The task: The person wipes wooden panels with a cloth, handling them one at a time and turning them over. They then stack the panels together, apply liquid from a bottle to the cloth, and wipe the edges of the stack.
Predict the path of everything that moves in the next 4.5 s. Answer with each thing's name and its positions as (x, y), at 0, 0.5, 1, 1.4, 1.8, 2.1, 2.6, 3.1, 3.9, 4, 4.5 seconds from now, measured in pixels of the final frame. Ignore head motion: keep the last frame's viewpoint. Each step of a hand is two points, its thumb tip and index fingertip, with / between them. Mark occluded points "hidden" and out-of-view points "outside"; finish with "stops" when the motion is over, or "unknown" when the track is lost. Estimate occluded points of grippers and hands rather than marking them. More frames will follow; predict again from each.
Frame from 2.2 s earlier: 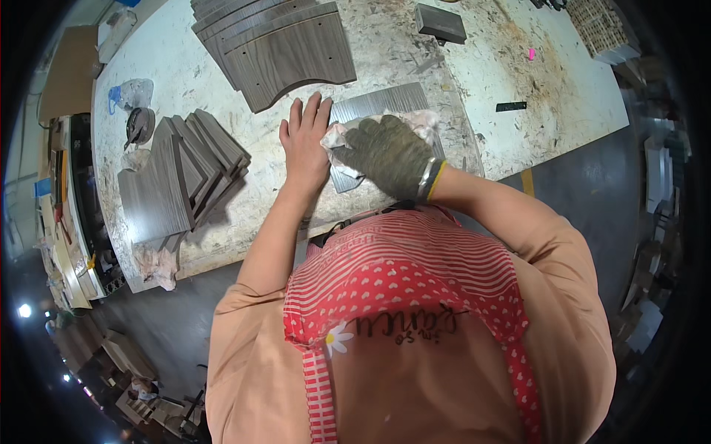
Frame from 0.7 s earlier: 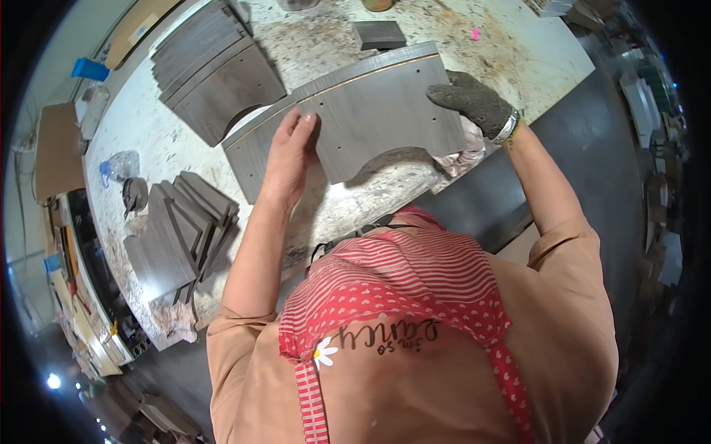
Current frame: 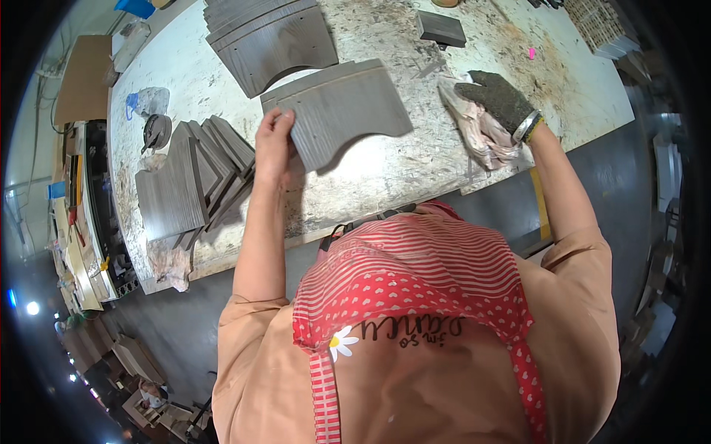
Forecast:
stained white-pink cloth: (480, 131) (428, 121) (390, 91) (400, 117) (429, 82) (292, 151) (284, 145) (287, 178) (452, 148) (449, 147) (339, 62)
pair of grey wooden panels: (339, 111) (332, 107) (357, 119) (359, 117) (358, 120) (357, 104) (357, 106) (365, 106) (362, 120) (360, 120) (280, 65)
left hand: (291, 108)/(295, 106) (286, 109)/(277, 112) (354, 103)/(338, 75) (361, 105)/(349, 78) (411, 117)/(400, 86) (423, 118)/(411, 88) (427, 114)/(415, 81) (430, 122)/(419, 89) (323, 130)/(301, 111) (317, 134)/(294, 115) (252, 74)/(218, 74)
right hand: (471, 96)/(455, 86) (393, 89)/(386, 80) (401, 105)/(392, 94) (405, 139)/(389, 121) (427, 82)/(418, 71) (310, 134)/(298, 132) (310, 144)/(300, 146) (298, 182)/(292, 169) (423, 114)/(414, 113) (414, 110)/(412, 107) (328, 55)/(338, 32)

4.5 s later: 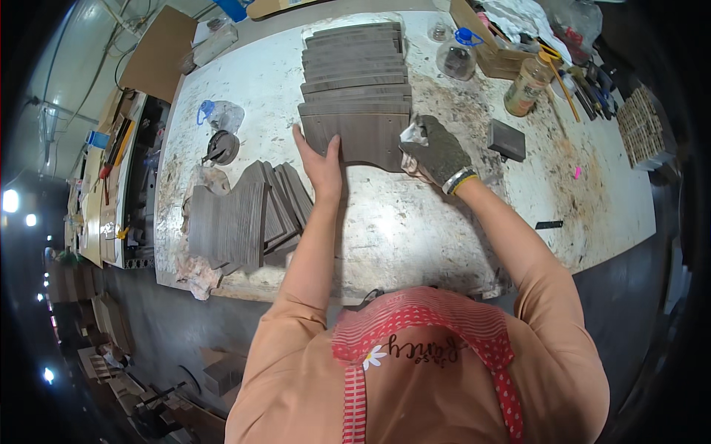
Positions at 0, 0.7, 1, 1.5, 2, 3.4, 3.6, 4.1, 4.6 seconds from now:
stained white-pink cloth: (413, 155) (417, 144) (474, 190) (445, 223) (464, 183) stops
grey wooden panel: hidden hidden hidden hidden hidden (388, 197) (402, 200) (389, 248) (397, 238)
left hand: (330, 135)/(298, 122) (311, 119)/(299, 118) (360, 169)/(342, 136) (202, 152)/(208, 139) (296, 83)/(301, 85) (386, 107)/(389, 98) (321, 245)/(340, 262) (354, 267)/(354, 253) (225, 267)/(231, 266)
right hand: (404, 143)/(416, 119) (411, 136)/(415, 110) (469, 170)/(470, 153) (437, 199)/(437, 181) (423, 103)/(435, 80) (427, 232)/(425, 178) (440, 240)/(433, 194) (457, 218)/(451, 202) (476, 213)/(479, 198)

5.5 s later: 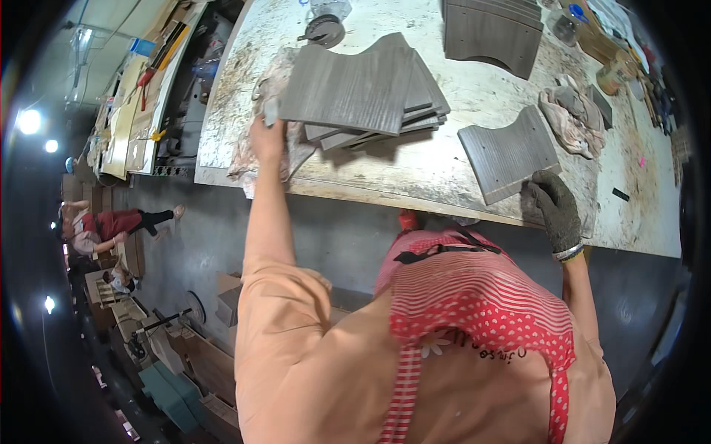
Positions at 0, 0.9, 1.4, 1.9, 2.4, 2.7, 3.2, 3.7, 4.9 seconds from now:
grey wooden panel: (509, 158) (509, 158) (496, 187) stops
small grey sandpaper piece: (270, 111) (573, 206) (552, 234) (517, 232) (476, 237) (499, 231) (479, 233) (520, 227) (562, 215)
left hand: (282, 113)/(263, 112) (542, 196)/(541, 214) (533, 191)/(548, 176) unknown
right hand: (536, 187)/(536, 180) (576, 223)/(571, 197) (548, 240)/(562, 229) (514, 235)/(533, 221) (476, 242)/(496, 226) (486, 239)/(502, 226) (475, 245)/(490, 228) (512, 238)/(525, 219) (561, 224)/(580, 210)

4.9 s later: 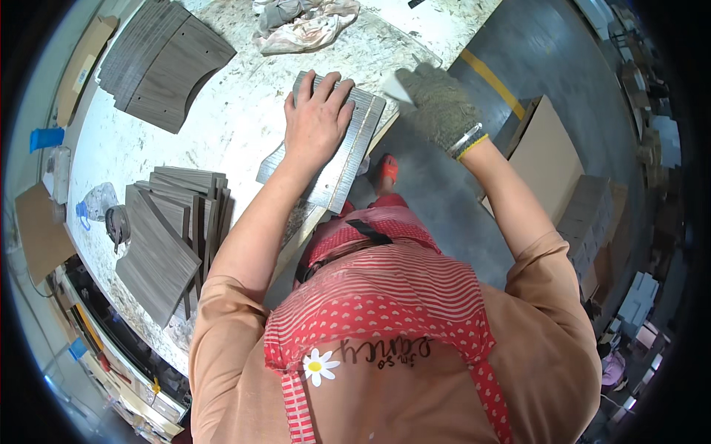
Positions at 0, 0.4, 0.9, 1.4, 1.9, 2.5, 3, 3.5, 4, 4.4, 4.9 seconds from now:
grey wooden panel: (328, 144) (328, 143) (322, 134) (317, 103) (234, 67) (185, 88) (172, 78) stops
small grey sandpaper piece: (398, 89) (419, 79) (371, 193) (412, 100) (293, 2) (216, 13) (235, 62) (118, 330) hidden hidden hidden
small grey sanding pad: hidden hidden hidden hidden hidden hidden hidden hidden (265, 10) (201, 16) (207, 25)
left hand: (350, 103)/(349, 81) (351, 102)/(350, 80) (323, 76)/(301, 73) (252, 77)/(258, 83) (175, 98)/(180, 92) (152, 119)/(139, 137) (248, 86)/(230, 85) (134, 335)/(131, 321) (199, 58)/(168, 58) unknown
right hand: (406, 96)/(405, 63) (420, 91)/(427, 66) (379, 194)/(363, 180) (419, 102)/(401, 87) outside (216, 6)/(211, 8) (235, 58)/(229, 55) (249, 95)/(241, 88) (269, 16)/(261, 3) (221, 15)/(199, 1) (224, 19)/(204, 10)

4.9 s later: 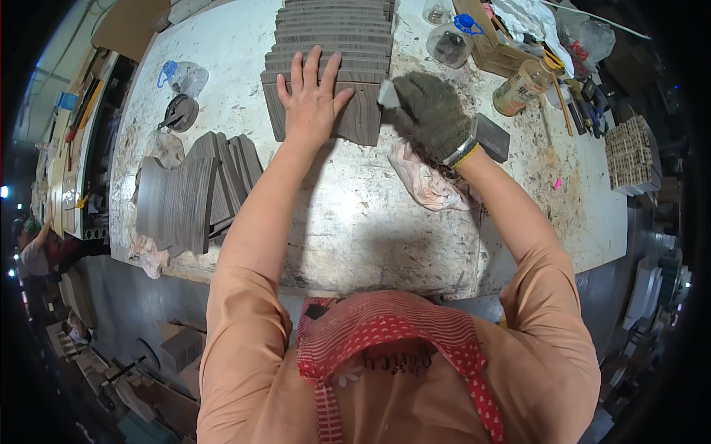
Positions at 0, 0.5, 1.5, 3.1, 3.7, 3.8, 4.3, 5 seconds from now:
stained white-pink cloth: (428, 180) (428, 180) (428, 180) (428, 180) (428, 180) (428, 180) (428, 180) (430, 162)
second pair of grey wooden panels: (174, 200) (174, 200) (174, 200) (166, 183) (338, 148) (338, 153) (359, 188) (355, 191)
small grey sanding pad: (388, 94) (380, 126) (379, 140) hidden hidden hidden hidden hidden
left hand: (348, 89)/(337, 53) (349, 88)/(336, 53) (340, 93)/(336, 55) (121, 203)/(108, 194) (227, 116)/(227, 83) (268, 118)/(258, 88) (308, 163)/(317, 157) (307, 166)/(316, 161)
right hand: (401, 106)/(400, 80) (400, 137)/(390, 116) (394, 142)/(388, 128) (213, 209)/(196, 188) (400, 119)/(389, 111) (401, 124)/(389, 118) (463, 136)/(472, 123) (443, 147)/(450, 125)

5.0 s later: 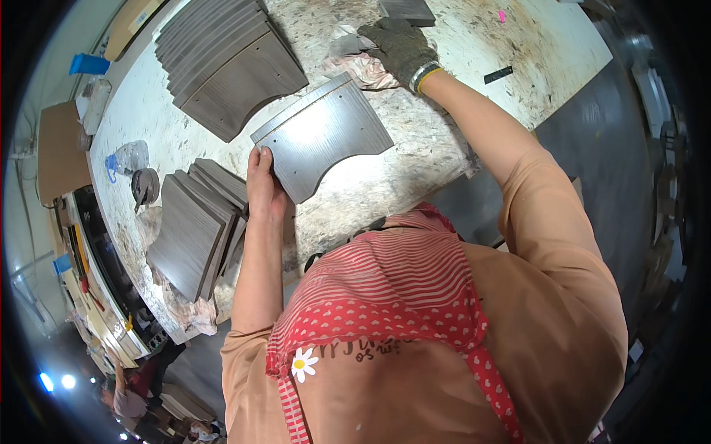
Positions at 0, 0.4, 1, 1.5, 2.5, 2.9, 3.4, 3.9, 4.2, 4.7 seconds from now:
stained white-pink cloth: (361, 61) (277, 151) (335, 141) (442, 100) (420, 104) (421, 105) (426, 110) stops
second pair of grey wooden panels: (322, 135) (306, 137) (322, 128) (335, 125) (247, 100) stops
pile of grey wooden panels: (200, 230) (200, 230) (200, 230) (200, 230) (200, 230) (200, 230) (198, 233) (198, 231) (194, 226) (202, 210)
left hand: (266, 144)/(271, 136) (269, 145)/(273, 138) (280, 141)/(280, 134) (282, 142)/(279, 131) (202, 112)/(171, 131) (151, 255)/(140, 266) (161, 266)/(163, 262) (155, 272)/(176, 249) (157, 261)/(173, 244) (139, 262)/(144, 254)
right hand: (370, 46)/(363, 25) (310, 142)/(300, 136) (351, 128)/(346, 122) (450, 72)/(448, 52) (433, 100)/(429, 72) (435, 95)/(430, 69) (424, 86)/(417, 51) (215, 186)/(219, 163) (198, 199)/(216, 155) (243, 160)/(247, 144)

